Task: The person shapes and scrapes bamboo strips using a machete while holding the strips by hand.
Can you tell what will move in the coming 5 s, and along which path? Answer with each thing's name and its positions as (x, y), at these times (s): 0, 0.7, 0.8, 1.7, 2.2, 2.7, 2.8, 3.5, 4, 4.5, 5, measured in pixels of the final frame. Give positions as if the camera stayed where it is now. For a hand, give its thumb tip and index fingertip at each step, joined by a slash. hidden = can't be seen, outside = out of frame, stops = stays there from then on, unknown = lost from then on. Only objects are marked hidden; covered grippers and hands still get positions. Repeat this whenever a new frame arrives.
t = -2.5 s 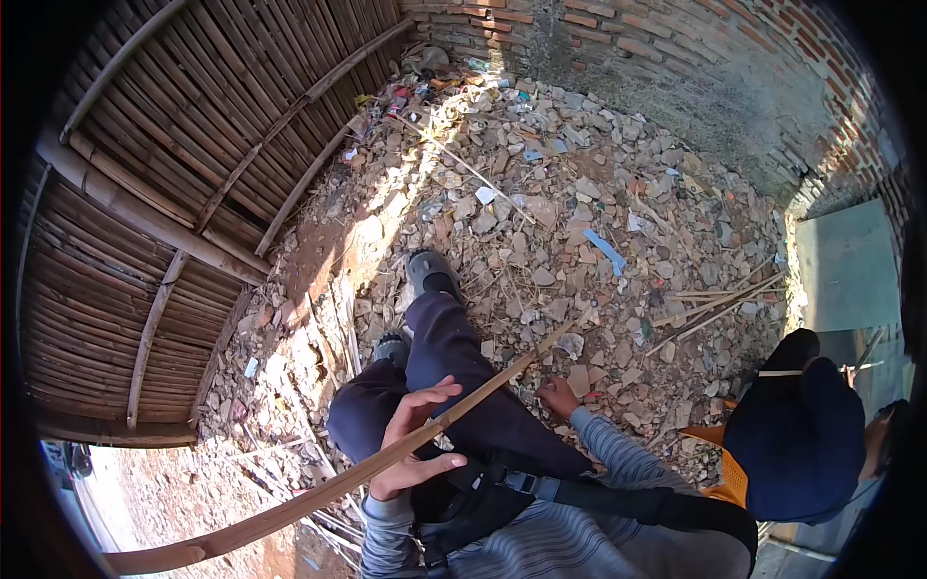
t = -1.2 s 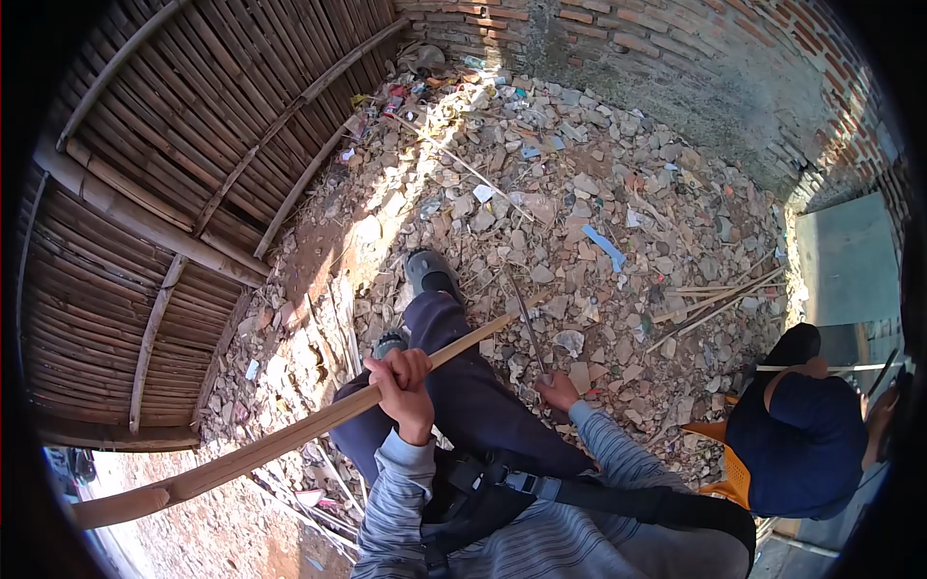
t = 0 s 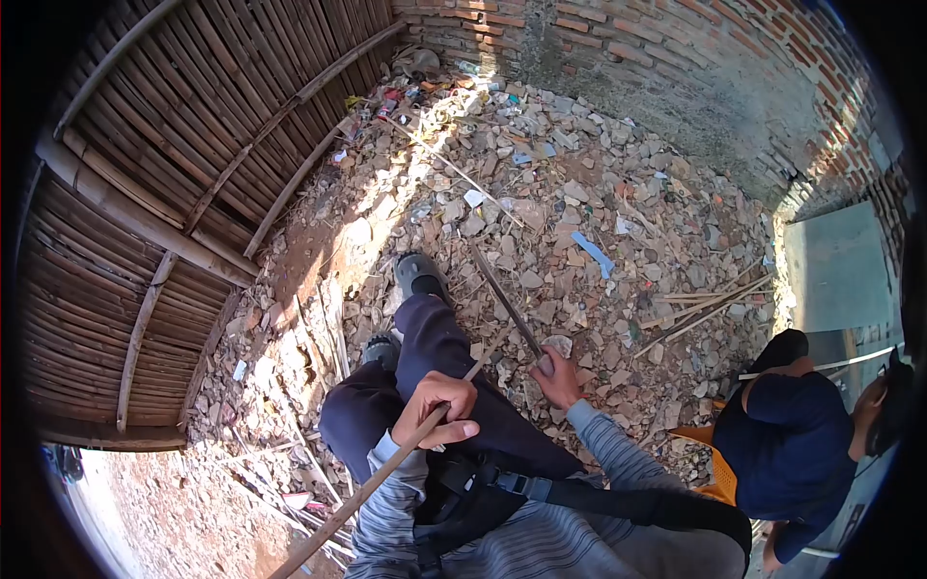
long bamboo strip: (432, 421) (450, 437) (443, 436) (432, 426) (429, 423) (429, 423) stops
machete: (510, 310) (499, 329) (499, 326) (466, 334) (455, 339) (483, 319) (461, 322) (482, 334) (481, 330) (472, 324) (491, 318)
left hand: (478, 424)/(439, 415) (494, 464)/(456, 443) (484, 454)/(456, 435) (472, 435)/(435, 424) (465, 431)/(429, 420) (464, 422)/(432, 420) (459, 419)/(430, 419) (457, 418)/(430, 419) (459, 421)/(430, 421) (461, 423)/(427, 418) (468, 418)/(434, 419)
right hand: (532, 368)/(541, 347) (524, 385)/(534, 382) (520, 386)/(528, 384) (503, 386)/(511, 381) (505, 386)/(511, 382) (510, 372)/(515, 366) (498, 376)/(502, 366) (509, 383)/(514, 382) (504, 386)/(509, 377) (505, 378)/(513, 374) (509, 379)/(521, 384)

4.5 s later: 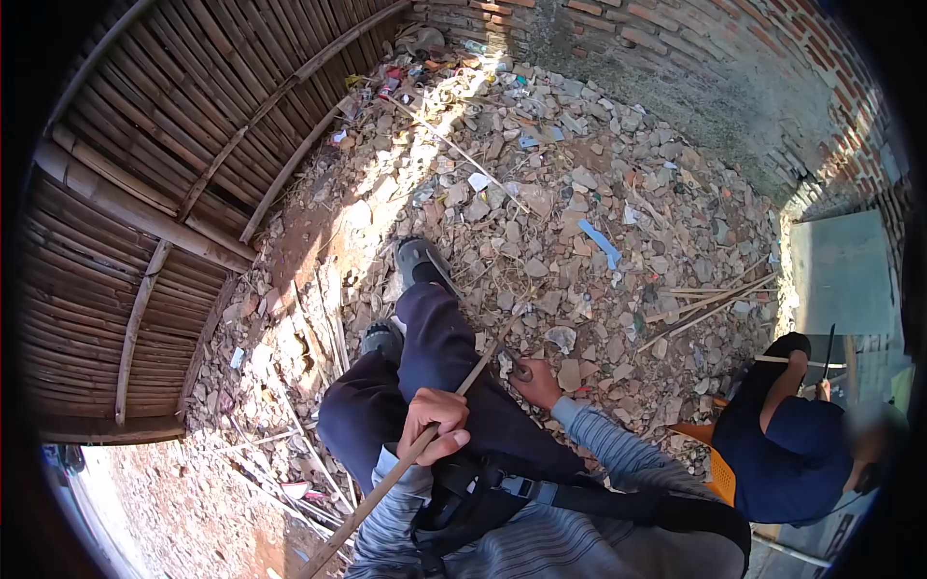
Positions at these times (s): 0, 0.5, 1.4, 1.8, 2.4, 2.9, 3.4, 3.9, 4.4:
machete: (477, 318) (496, 313) (471, 319) (474, 320) (468, 310) (469, 306) (460, 322) (471, 307) (471, 302)
right hand: (510, 376)/(517, 371) (513, 376)/(525, 381) (508, 388)/(520, 389) (500, 380)/(509, 381) (495, 383)/(502, 384) (496, 376)/(503, 376) (488, 382)/(496, 383) (502, 375)/(512, 376) (502, 371)/(513, 372)

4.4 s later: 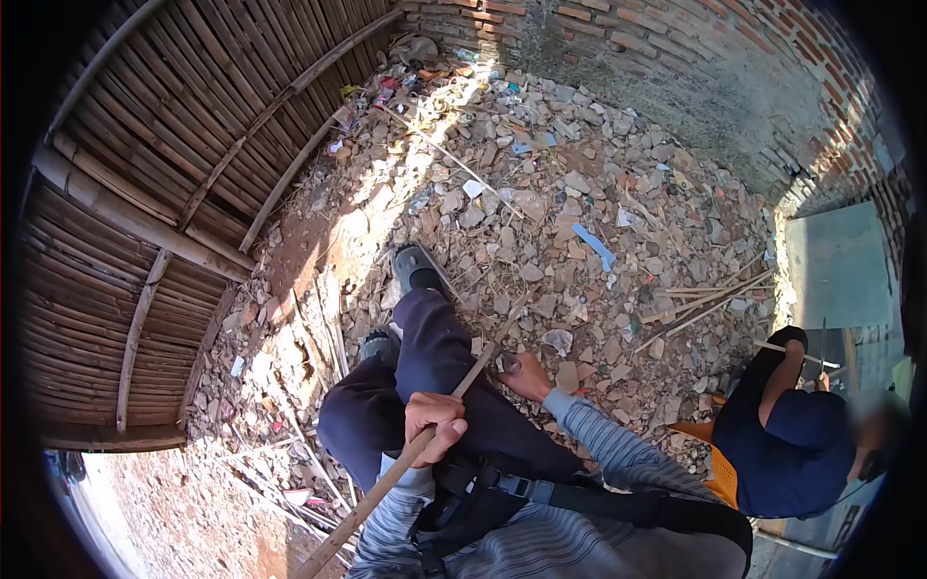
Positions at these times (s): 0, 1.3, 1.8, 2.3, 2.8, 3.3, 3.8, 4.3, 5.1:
machete: (466, 305) (483, 312) (460, 326) (460, 327) (479, 307) (496, 300) (513, 294) (465, 309) (508, 295)
left hand: (463, 425)/(435, 431) (457, 415)/(447, 431) (426, 406)/(435, 426) (438, 405)/(433, 429) (445, 407)/(438, 428) (455, 412)/(439, 428) (473, 427)/(441, 432) (442, 405)/(435, 426) (450, 409)/(440, 428)
right hand: (499, 372)/(509, 373) (492, 375)/(502, 376) (492, 382)/(501, 380) (499, 389)/(506, 387) (507, 379)/(517, 379) (514, 359)/(524, 360) (523, 349)/(535, 347) (500, 371)/(510, 368) (525, 343)/(538, 340)

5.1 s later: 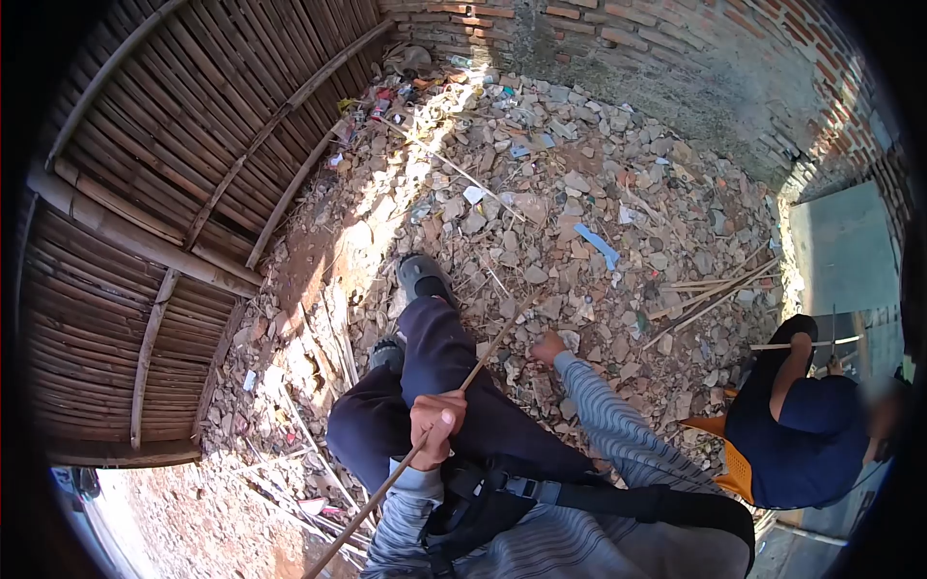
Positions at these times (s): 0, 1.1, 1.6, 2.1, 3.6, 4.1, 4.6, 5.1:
long bamboo strip: (423, 440) (433, 437) (428, 431) (428, 438) (407, 431) stops
machete: (511, 298) (475, 315) (495, 316) (490, 319) (491, 312) (477, 316) (463, 317) (477, 308)
left hand: (449, 413)/(442, 432) (466, 439)/(444, 434) (450, 443)/(444, 427) (464, 423)/(447, 434) (416, 411)/(427, 438) (421, 417)/(424, 438) (429, 422)/(428, 439) (429, 421)/(431, 440)
right hand: (531, 345)/(543, 342) (517, 379)/(529, 375) (514, 378)/(523, 377) (515, 381)/(526, 378) (507, 373)/(516, 374) (505, 369)/(515, 369) (509, 366)/(516, 362) (513, 365)/(524, 360)

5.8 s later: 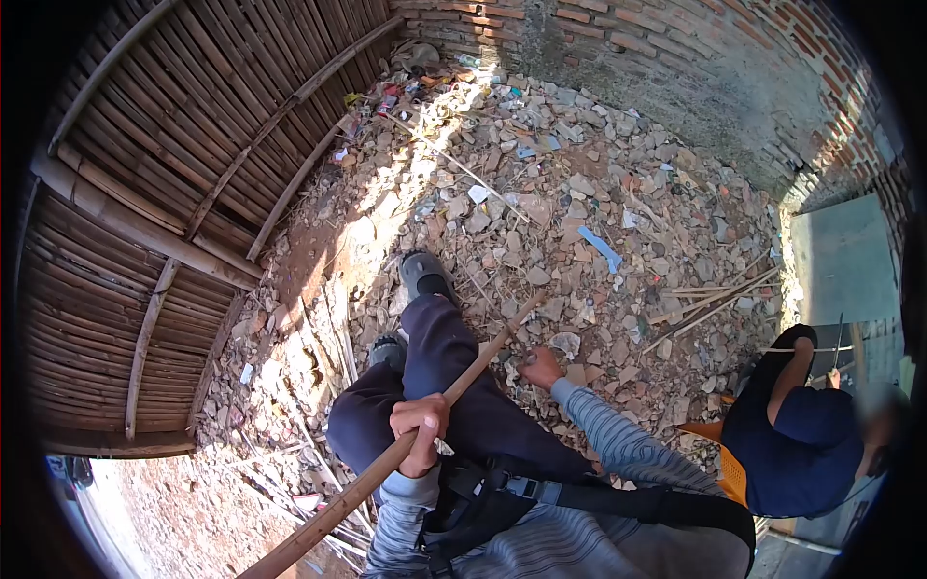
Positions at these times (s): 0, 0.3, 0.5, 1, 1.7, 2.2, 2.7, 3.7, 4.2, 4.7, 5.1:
machete: (492, 305) (513, 300) (486, 309) (525, 308) (479, 325) (493, 319) (479, 317) (483, 315) (479, 301) (511, 312) (481, 318)
left hand: (433, 418)/(438, 435) (427, 423)/(440, 420) (413, 417)/(417, 393) (437, 456)/(449, 449) (445, 453)/(444, 451) (452, 453)/(443, 451) (452, 453)/(444, 451) (451, 451)/(443, 452) (461, 450)/(447, 451) (452, 442)/(446, 448) (457, 451)/(443, 451)
right hand: (517, 368)/(526, 368) (528, 358)/(542, 359) (519, 369)/(532, 366) (537, 358)/(551, 362) (523, 386)/(537, 382) (525, 380)/(535, 382) (506, 377)/(517, 377) (509, 379)/(522, 380) (506, 355)/(519, 355) (533, 367)/(542, 366) (527, 374)/(538, 371)

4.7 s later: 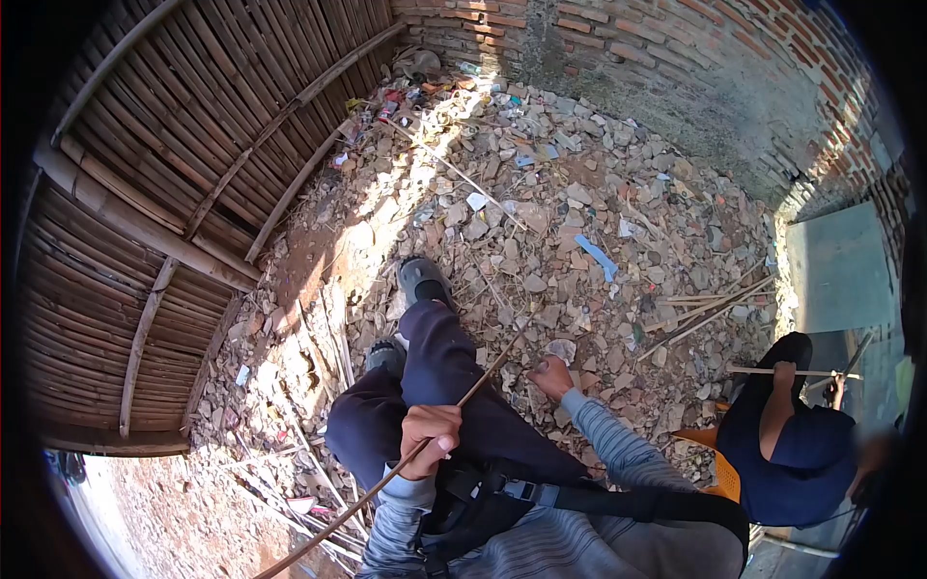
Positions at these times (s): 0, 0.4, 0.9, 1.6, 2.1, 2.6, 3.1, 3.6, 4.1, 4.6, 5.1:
long bamboo strip: (424, 443) (429, 443) (427, 442) (427, 445) (429, 446) (429, 446) (429, 447) (428, 445) (424, 447) (393, 470) (380, 445)
machete: (508, 318) (479, 323) (483, 326) (479, 324) (489, 318) (502, 317) (505, 314) (512, 318) (552, 312) (550, 284) (566, 243)
right hand: (530, 373)/(538, 371) (524, 379)/(535, 376) (526, 373)/(536, 369) (520, 375)/(532, 371) (521, 370)/(528, 366) (523, 363)/(532, 362) (529, 361)/(534, 356) (532, 368)/(543, 368) (552, 353)/(564, 351) (539, 312)/(522, 327) (513, 293)/(491, 277)

